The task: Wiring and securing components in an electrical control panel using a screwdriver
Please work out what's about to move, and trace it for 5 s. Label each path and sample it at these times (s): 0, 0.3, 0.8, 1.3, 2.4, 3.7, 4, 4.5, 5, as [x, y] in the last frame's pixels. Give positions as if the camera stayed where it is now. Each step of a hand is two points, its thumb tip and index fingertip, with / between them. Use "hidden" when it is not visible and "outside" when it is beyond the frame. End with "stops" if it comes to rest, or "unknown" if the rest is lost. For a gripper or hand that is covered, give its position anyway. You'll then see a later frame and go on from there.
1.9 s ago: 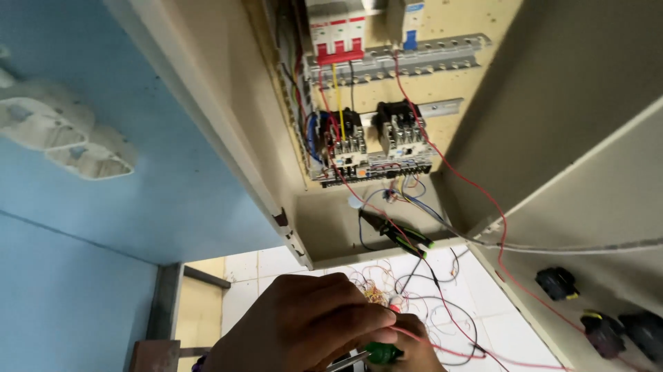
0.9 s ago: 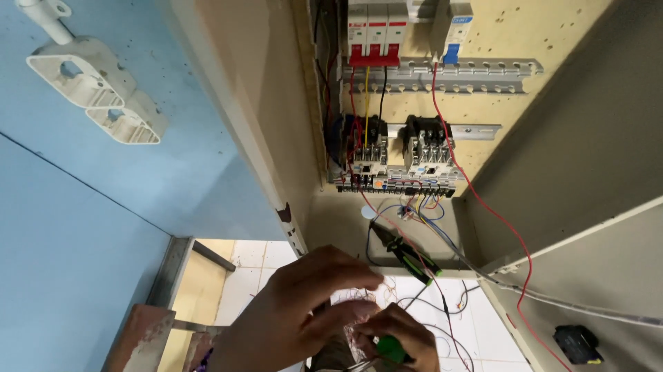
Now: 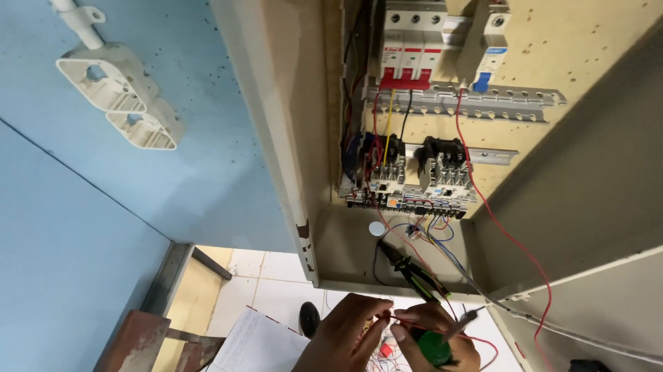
green-handled screwdriver: [443, 339] [451, 337] [467, 321] [478, 314] [477, 201] [431, 128] [433, 125] [435, 128] [428, 133]
loose red wire: [479, 340] [477, 338] [482, 330] [475, 316] [531, 231] [497, 171] [499, 172] [502, 175] [503, 179]
left hand: [384, 323]/[389, 309] [379, 321]/[381, 313] [379, 325]/[378, 320] [382, 323]/[381, 321] [416, 210]/[427, 206] [363, 152]/[367, 141] [370, 151]/[374, 141] [376, 157]/[386, 148] [385, 167]/[384, 146]
right hand: [393, 325]/[396, 320] [399, 323]/[402, 319] [415, 313]/[416, 311] [424, 311]/[423, 310] [446, 209]/[441, 204] [403, 139]/[416, 170] [404, 139]/[415, 168] [410, 143]/[419, 169] [413, 147]/[418, 168]

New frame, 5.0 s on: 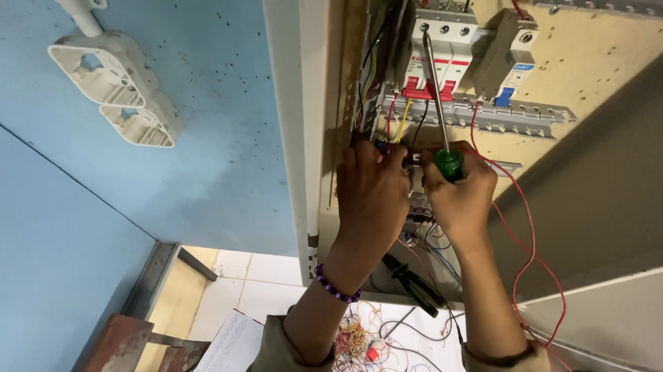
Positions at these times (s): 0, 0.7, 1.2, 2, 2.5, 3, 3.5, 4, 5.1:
green-handled screwdriver: [445, 143] [442, 142] [441, 142] [429, 145] [428, 142] [425, 140] [425, 139] [425, 141] [422, 150]
left hand: [399, 175]/[400, 154] [401, 180]/[400, 159] [400, 178]/[401, 159] [401, 181]/[400, 158] [390, 177]/[386, 151] [384, 186]/[385, 166] [387, 192]/[388, 171] [393, 176]/[394, 163] [402, 158]/[399, 159]
right hand: [428, 156]/[433, 177] [425, 160]/[437, 184] [420, 156]/[438, 187] [417, 164]/[434, 184] [414, 162]/[430, 180] [410, 155]/[428, 172] [407, 152]/[425, 173] [404, 156]/[419, 168] [410, 172]/[425, 180]

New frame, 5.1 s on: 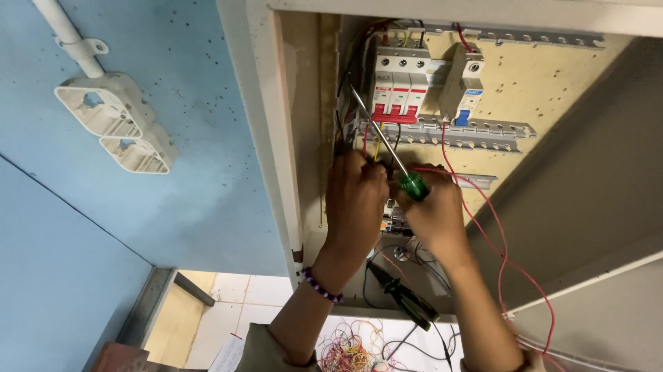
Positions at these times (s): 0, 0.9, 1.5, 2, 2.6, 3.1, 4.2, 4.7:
green-handled screwdriver: [401, 167] [536, 330] [559, 337] [535, 317] [416, 187] [526, 299] outside outside
loose red wire: [491, 207] [453, 305] [452, 305] [429, 248] [399, 194] [452, 272] outside outside
left hand: [382, 176]/[380, 176] [374, 181]/[379, 183] [362, 186]/[380, 178] [362, 184]/[375, 179] [375, 187]/[376, 178] [438, 270]/[453, 263] outside outside
right hand: [392, 188]/[406, 195] [472, 330]/[469, 325] [494, 334]/[485, 329] [476, 317]/[471, 309] [409, 212]/[423, 202] [463, 294]/[461, 293] outside outside

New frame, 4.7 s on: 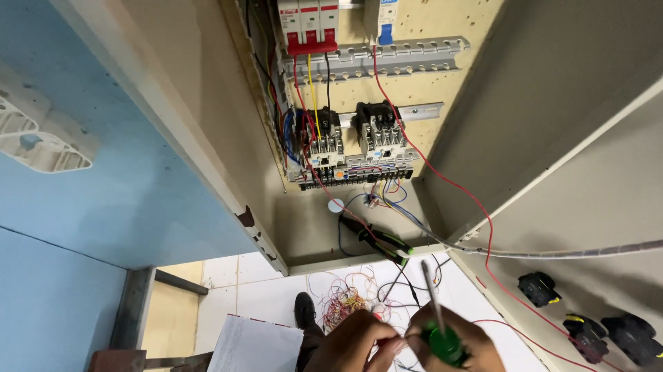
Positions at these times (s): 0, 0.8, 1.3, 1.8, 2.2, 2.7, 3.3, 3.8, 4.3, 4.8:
green-handled screwdriver: [440, 325] [387, 328] [379, 316] [300, 300] [326, 306] [324, 298] [386, 274] [392, 287] [380, 311] [371, 308]
black and green pliers: [375, 238] [375, 238] [375, 238] [375, 238] [366, 235] [398, 236] [467, 289] [442, 324] [434, 347] [415, 362]
loose red wire: [508, 325] [473, 319] [473, 313] [477, 322] [464, 306] [480, 311] [433, 289] [499, 309] [508, 323] [506, 322]
left hand: [400, 340]/[393, 339] [363, 328]/[360, 340] [343, 314]/[350, 319] [331, 315]/[338, 318] [350, 331]/[351, 338] [346, 315]/[350, 328] [412, 296]/[411, 300] [418, 308]/[413, 318] [396, 342]/[395, 349] [384, 344]/[382, 354]
right hand: [409, 339]/[416, 342] [374, 317]/[377, 328] [394, 346]/[383, 324] unknown

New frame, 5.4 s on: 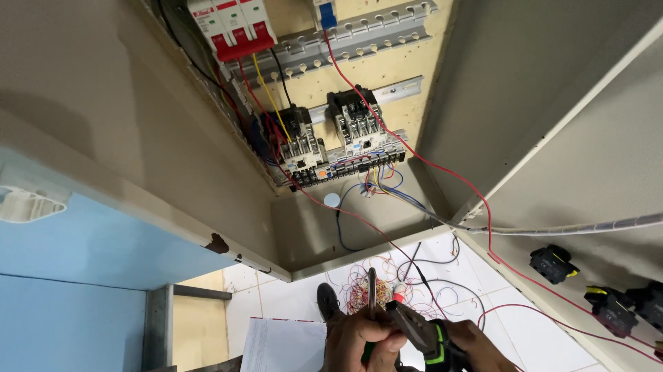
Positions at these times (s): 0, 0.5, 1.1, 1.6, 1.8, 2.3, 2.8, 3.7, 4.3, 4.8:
green-handled screwdriver: [372, 308] [373, 302] [357, 288] [327, 298] [320, 312] [309, 362] outside outside outside outside
black and green pliers: [431, 340] [446, 340] [434, 244] [402, 227] [398, 227] [399, 230] [404, 231] [404, 231] [404, 231] hidden
loose red wire: [513, 305] [516, 307] [441, 327] [439, 322] [442, 324] [448, 338] [444, 352] [460, 356] [478, 355] [523, 293]
left hand: [386, 330]/[390, 344] [391, 322]/[394, 332] [381, 308]/[381, 320] [347, 315]/[353, 331] [336, 325]/[340, 337] [301, 340]/[309, 358] [306, 363]/outside outside outside outside
right hand: [441, 364]/[425, 326] [424, 356]/[431, 341] [437, 270]/[438, 242] [406, 242]/[408, 231] [396, 241]/[401, 227] [406, 251]/[401, 238] outside outside outside outside

